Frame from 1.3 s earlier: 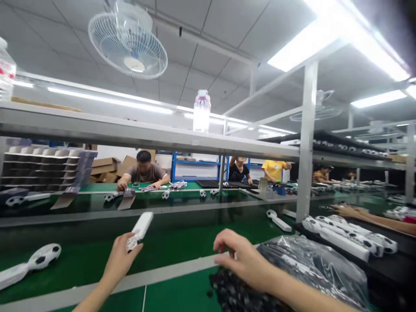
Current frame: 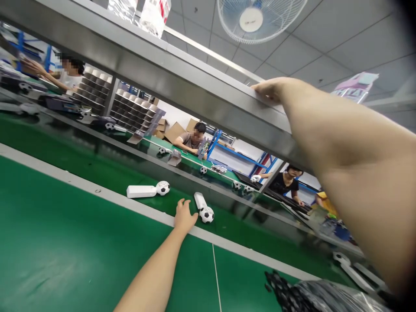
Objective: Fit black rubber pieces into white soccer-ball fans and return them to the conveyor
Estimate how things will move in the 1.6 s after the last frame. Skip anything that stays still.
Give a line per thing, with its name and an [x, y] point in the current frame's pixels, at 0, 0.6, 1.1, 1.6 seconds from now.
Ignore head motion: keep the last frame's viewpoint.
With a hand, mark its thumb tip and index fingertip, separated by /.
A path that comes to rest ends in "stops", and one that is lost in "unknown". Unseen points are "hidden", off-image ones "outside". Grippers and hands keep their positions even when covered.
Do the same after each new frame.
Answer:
black smartphone with pink edge: hidden [311, 98] [279, 255] [297, 311]
left hand: [196, 211]/[191, 202] [225, 193]/[219, 189] [240, 194]/[269, 203] [261, 218]/[294, 246]

